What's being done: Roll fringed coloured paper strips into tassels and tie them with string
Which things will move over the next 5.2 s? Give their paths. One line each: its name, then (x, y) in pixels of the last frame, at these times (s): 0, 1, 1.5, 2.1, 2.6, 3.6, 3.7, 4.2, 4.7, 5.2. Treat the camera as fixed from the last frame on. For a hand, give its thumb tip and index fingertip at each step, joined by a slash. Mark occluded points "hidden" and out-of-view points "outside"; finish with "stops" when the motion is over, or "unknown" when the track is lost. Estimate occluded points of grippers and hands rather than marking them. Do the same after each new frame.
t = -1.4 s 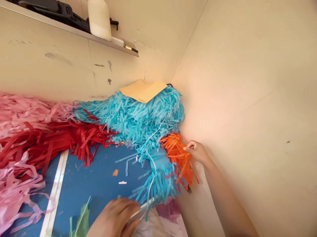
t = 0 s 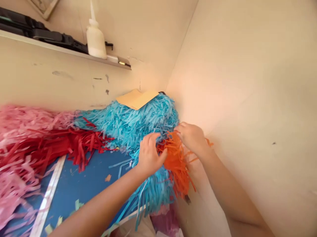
orange fringed paper strip: (174, 150) (42, 195) (51, 193) (60, 185) (101, 191) (90, 195) stops
left hand: (162, 151)/(159, 138) outside/(20, 236) (31, 206)/(57, 187) (10, 214)/(43, 188) (86, 206)/(96, 195) (73, 203)/(81, 195) (73, 201)/(78, 198) (80, 194)/(76, 200) (80, 194)/(81, 194) (72, 212)/(83, 203)
right hand: (178, 130)/(177, 132) (65, 200)/(55, 204) (60, 199)/(48, 196) unknown

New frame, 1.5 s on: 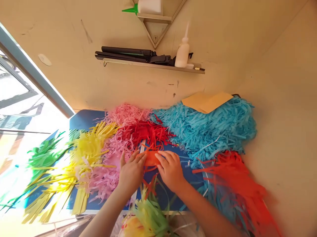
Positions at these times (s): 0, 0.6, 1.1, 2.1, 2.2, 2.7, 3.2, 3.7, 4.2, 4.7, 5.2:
orange fringed paper strip: (151, 159) (157, 156) (169, 171) (162, 171) (162, 170) (163, 171) (163, 171) (163, 171) (164, 169) stops
left hand: (142, 162)/(150, 156) (140, 162)/(150, 154) (161, 177)/(166, 173) (154, 171)/(157, 167) (153, 169)/(155, 169) (156, 166)/(153, 169) (157, 167)/(156, 167) (154, 177)/(159, 174) (158, 174)/(158, 173) (155, 165)/(154, 168) (155, 164)/(152, 167)

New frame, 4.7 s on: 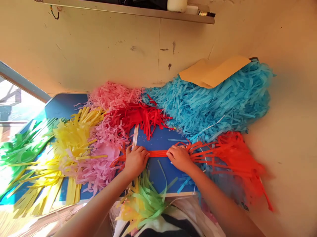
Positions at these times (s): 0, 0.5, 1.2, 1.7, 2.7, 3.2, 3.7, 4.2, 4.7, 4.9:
left hand: (149, 153)/(148, 156) (149, 151)/(146, 154) (150, 154)/(153, 154) (149, 151)/(150, 153) (148, 150)/(148, 151) (154, 153)/(155, 153) (156, 150)/(155, 152) (153, 151)/(154, 153) (150, 152)/(149, 153) (151, 151)/(149, 153)
right hand: (168, 152)/(169, 156) (167, 150)/(169, 154) (164, 156)/(164, 154) (166, 151)/(167, 153) (168, 149)/(169, 151) (162, 150)/(163, 152) (162, 150)/(163, 151) (164, 149)/(164, 151) (166, 151)/(168, 153) (166, 151)/(169, 152)

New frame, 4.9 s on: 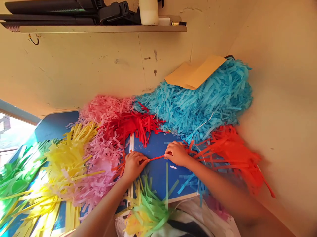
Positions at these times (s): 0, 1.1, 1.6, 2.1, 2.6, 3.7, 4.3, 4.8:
orange fringed paper strip: (157, 158) (158, 164) (172, 205) (167, 203) (154, 204) (157, 220) (154, 221) (156, 223)
left hand: (149, 159)/(147, 160) (153, 162)/(158, 164) (163, 177)/(168, 178) (165, 181)/(169, 181) (154, 168)/(155, 171) (165, 177)/(168, 178) (171, 183)/(171, 181) (165, 178)/(170, 179)
right hand: (164, 155)/(167, 157) (159, 161)/(159, 164) (166, 183)/(170, 182) (169, 173)/(170, 172) (178, 137)/(177, 139) (171, 175)/(172, 172) (172, 179)/(171, 181) (174, 175)/(171, 177)

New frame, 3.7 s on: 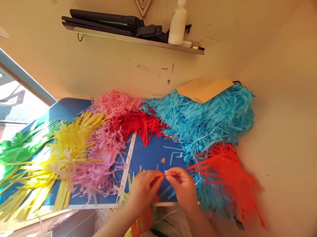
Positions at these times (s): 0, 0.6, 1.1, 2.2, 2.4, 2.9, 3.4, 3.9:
orange fringed paper strip: (146, 214) (143, 214) (145, 215) (154, 188) (157, 193) (153, 195) (151, 199) (152, 201)
white string: (197, 163) (197, 163) (197, 163) (197, 163) (198, 157) (204, 153) (196, 168) (196, 168)
left hand: (161, 176)/(163, 178) (165, 183)/(165, 181) (161, 176)/(166, 178) (162, 173)/(161, 176) (164, 175)/(162, 177) (160, 169)/(160, 168) (160, 174)/(158, 176) (161, 180)/(157, 174)
right hand: (167, 175)/(167, 172) (167, 179)/(165, 180) (170, 176)/(166, 177) (187, 153)/(185, 151) (211, 130)/(211, 131) (187, 157)/(184, 161) (163, 180)/(164, 187) (163, 181)/(161, 179)

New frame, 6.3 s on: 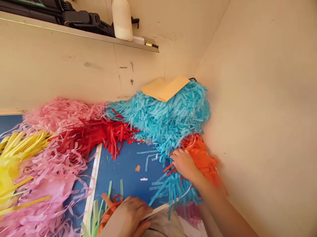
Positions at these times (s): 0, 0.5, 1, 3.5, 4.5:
light blue fringed paper strip: (173, 181) (184, 165) (173, 164) (129, 165) (126, 177)
white string: (187, 191) (192, 173) (195, 170) (193, 163) (193, 163)
left hand: (151, 220)/(155, 217) (150, 221)/(156, 218) (132, 178)/(137, 177) (111, 179)/(125, 164) (117, 178)/(114, 182)
right hand: (173, 160)/(171, 160) (194, 142)/(192, 143) (173, 140)/(170, 141) (138, 151)/(138, 142) (133, 172)/(138, 178)

